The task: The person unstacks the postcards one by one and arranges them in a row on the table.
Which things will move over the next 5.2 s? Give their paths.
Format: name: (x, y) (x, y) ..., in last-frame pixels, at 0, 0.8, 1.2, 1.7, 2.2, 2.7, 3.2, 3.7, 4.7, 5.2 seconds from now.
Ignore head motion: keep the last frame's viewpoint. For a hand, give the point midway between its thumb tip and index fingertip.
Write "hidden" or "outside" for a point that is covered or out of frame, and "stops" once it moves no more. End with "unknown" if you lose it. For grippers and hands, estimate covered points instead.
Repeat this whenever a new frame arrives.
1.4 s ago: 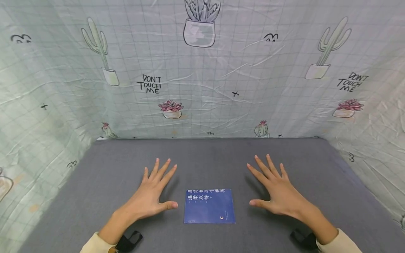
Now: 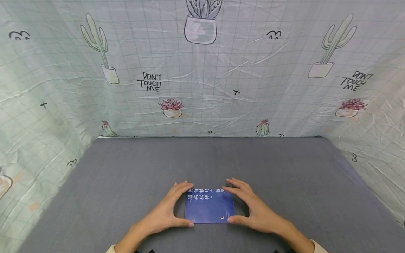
blue postcard with white text: (210, 207) (210, 207) (210, 206) (209, 204) (207, 197) (198, 186) (187, 173) (173, 162) (154, 151) (150, 152)
left hand: (192, 205) (192, 208) (192, 207) (191, 205) (189, 199) (181, 193) (169, 177) (160, 165) (142, 152) (138, 152)
right hand: (224, 204) (222, 211) (223, 210) (223, 208) (224, 205) (215, 194) (205, 180) (190, 169) (168, 154) (162, 154)

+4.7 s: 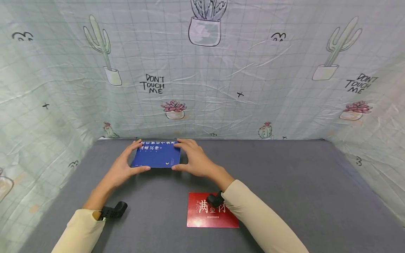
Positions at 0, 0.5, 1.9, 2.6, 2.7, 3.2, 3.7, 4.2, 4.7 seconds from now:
left hand: (145, 155) (140, 155) (141, 159) (141, 159) (141, 159) (141, 159) (141, 157) (154, 156) (180, 186)
right hand: (171, 156) (165, 157) (164, 162) (164, 162) (164, 162) (164, 162) (163, 161) (169, 167) (196, 189)

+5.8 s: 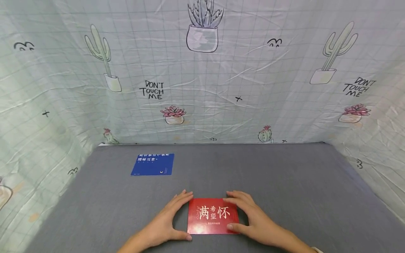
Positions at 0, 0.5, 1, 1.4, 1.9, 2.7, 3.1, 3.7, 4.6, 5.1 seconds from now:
red postcard with large characters: (213, 216) (213, 216) (213, 215) (213, 215) (213, 214) (212, 208) (210, 197) (204, 177) (198, 165) (196, 163)
left hand: (192, 216) (193, 217) (193, 216) (194, 216) (194, 216) (192, 209) (189, 200) (185, 180) (182, 167) (180, 166)
right hand: (224, 214) (224, 221) (224, 220) (224, 220) (224, 219) (227, 215) (224, 203) (217, 183) (209, 169) (205, 167)

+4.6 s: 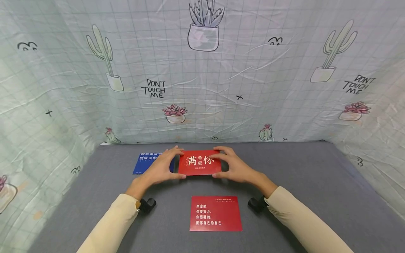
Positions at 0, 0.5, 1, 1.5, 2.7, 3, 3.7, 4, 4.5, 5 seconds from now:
right hand: (210, 167) (206, 165) (205, 165) (204, 165) (205, 163) (204, 163) (204, 164) (205, 163) (218, 168) (226, 188)

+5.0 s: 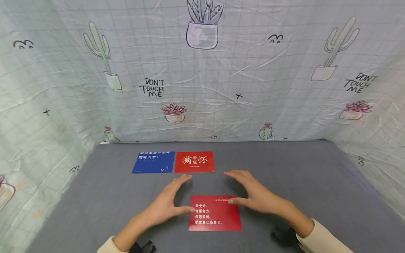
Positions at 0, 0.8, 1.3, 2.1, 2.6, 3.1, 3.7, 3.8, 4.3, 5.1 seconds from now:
red postcard with four lines of text: (215, 213) (215, 213) (215, 213) (214, 212) (214, 212) (215, 207) (225, 183) (227, 180) (234, 166) (236, 162)
left hand: (191, 193) (199, 210) (199, 212) (200, 212) (203, 218) (202, 212) (209, 187) (210, 183) (216, 169) (220, 162)
right hand: (226, 188) (227, 209) (226, 212) (226, 211) (226, 211) (227, 213) (236, 190) (238, 186) (245, 172) (245, 165)

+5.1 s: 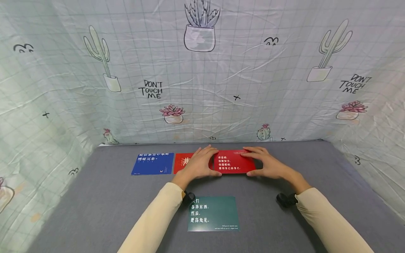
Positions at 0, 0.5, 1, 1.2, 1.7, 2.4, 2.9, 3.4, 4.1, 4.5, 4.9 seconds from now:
left hand: (219, 163) (218, 163) (217, 163) (217, 163) (218, 163) (217, 163) (217, 163) (217, 163) (218, 163) (217, 160) (205, 157)

